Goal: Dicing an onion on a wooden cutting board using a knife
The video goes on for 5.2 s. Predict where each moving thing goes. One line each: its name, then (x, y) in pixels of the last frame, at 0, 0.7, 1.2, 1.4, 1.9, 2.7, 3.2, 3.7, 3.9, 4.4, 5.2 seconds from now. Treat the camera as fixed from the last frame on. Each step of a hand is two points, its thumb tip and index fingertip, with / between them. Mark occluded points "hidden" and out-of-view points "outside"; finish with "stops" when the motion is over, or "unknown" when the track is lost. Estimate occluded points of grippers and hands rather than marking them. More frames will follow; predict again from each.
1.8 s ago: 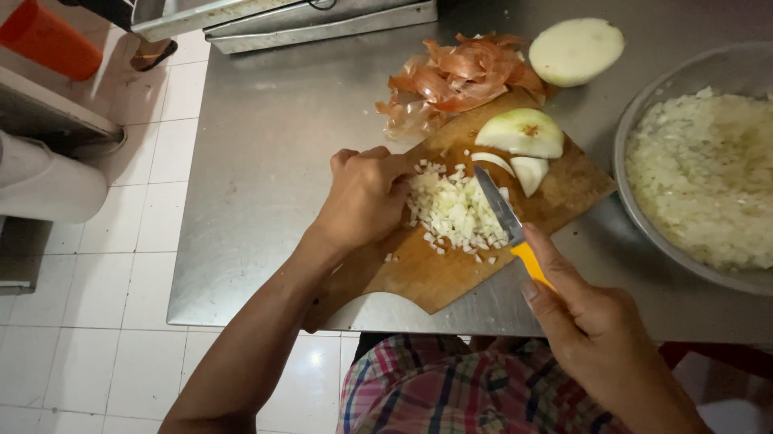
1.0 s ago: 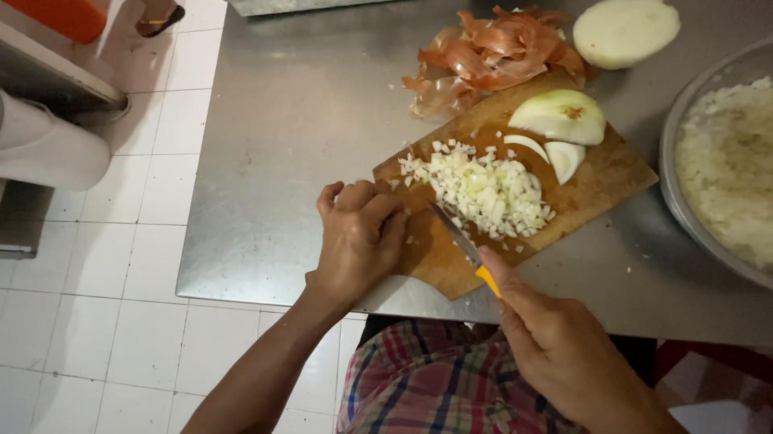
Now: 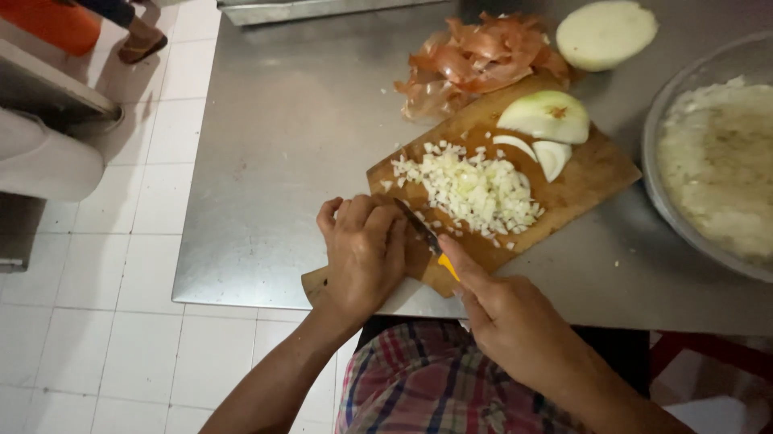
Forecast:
knife with yellow handle: (438, 252) (475, 232) (493, 242) (513, 248) (587, 232) (467, 266) (488, 248) (495, 270) (495, 278) (487, 269) (477, 263)
thin curved onion slice: (516, 142) (516, 142) (516, 142) (516, 142) (512, 146) (446, 158) (427, 211) (439, 228) stops
left hand: (398, 218)/(401, 219) (409, 211)/(409, 222) (492, 262)/(505, 222) (478, 243)/(480, 186) (503, 149)/(483, 141) (426, 169)/(416, 171) (418, 221)/(421, 207) (418, 237)/(424, 233) (420, 236)/(425, 234) (430, 233)/(432, 227) (426, 232)/(427, 231)
right hand: (460, 295)/(440, 234) (508, 299)/(476, 227) (518, 286)/(535, 255) (542, 297)/(562, 272) (607, 286)/(625, 260) (492, 308)/(469, 258) (511, 294)/(495, 240) (517, 328)/(504, 265) (519, 336)/(512, 320) (519, 339)/(496, 267) (507, 321)/(487, 253)

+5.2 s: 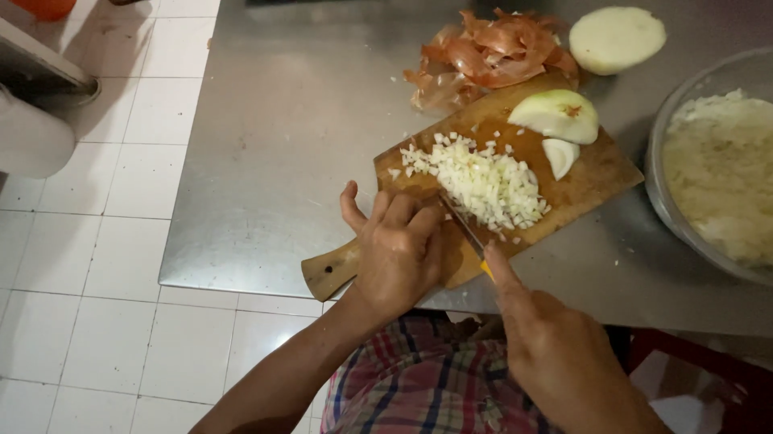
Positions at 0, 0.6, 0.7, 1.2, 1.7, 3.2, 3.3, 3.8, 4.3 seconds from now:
knife with yellow handle: (482, 257) (489, 264) (487, 267) (473, 243) (465, 238) (463, 262) (460, 262) (497, 241) (566, 246)
left hand: (434, 224)/(436, 222) (426, 233)/(436, 223) (425, 229)/(432, 223) (429, 227)/(440, 214) (418, 230)/(438, 219) (419, 226)/(430, 230) (420, 225)/(431, 232) (432, 220)/(463, 197) (466, 186)/(497, 147)
right hand: (509, 316)/(492, 248) (506, 325)/(498, 253) (514, 332)/(497, 262) (502, 319)/(483, 247) (492, 298)/(474, 228) (485, 310)/(472, 247) (486, 312)/(469, 247) (521, 288)/(533, 255) (597, 299)/(604, 273)

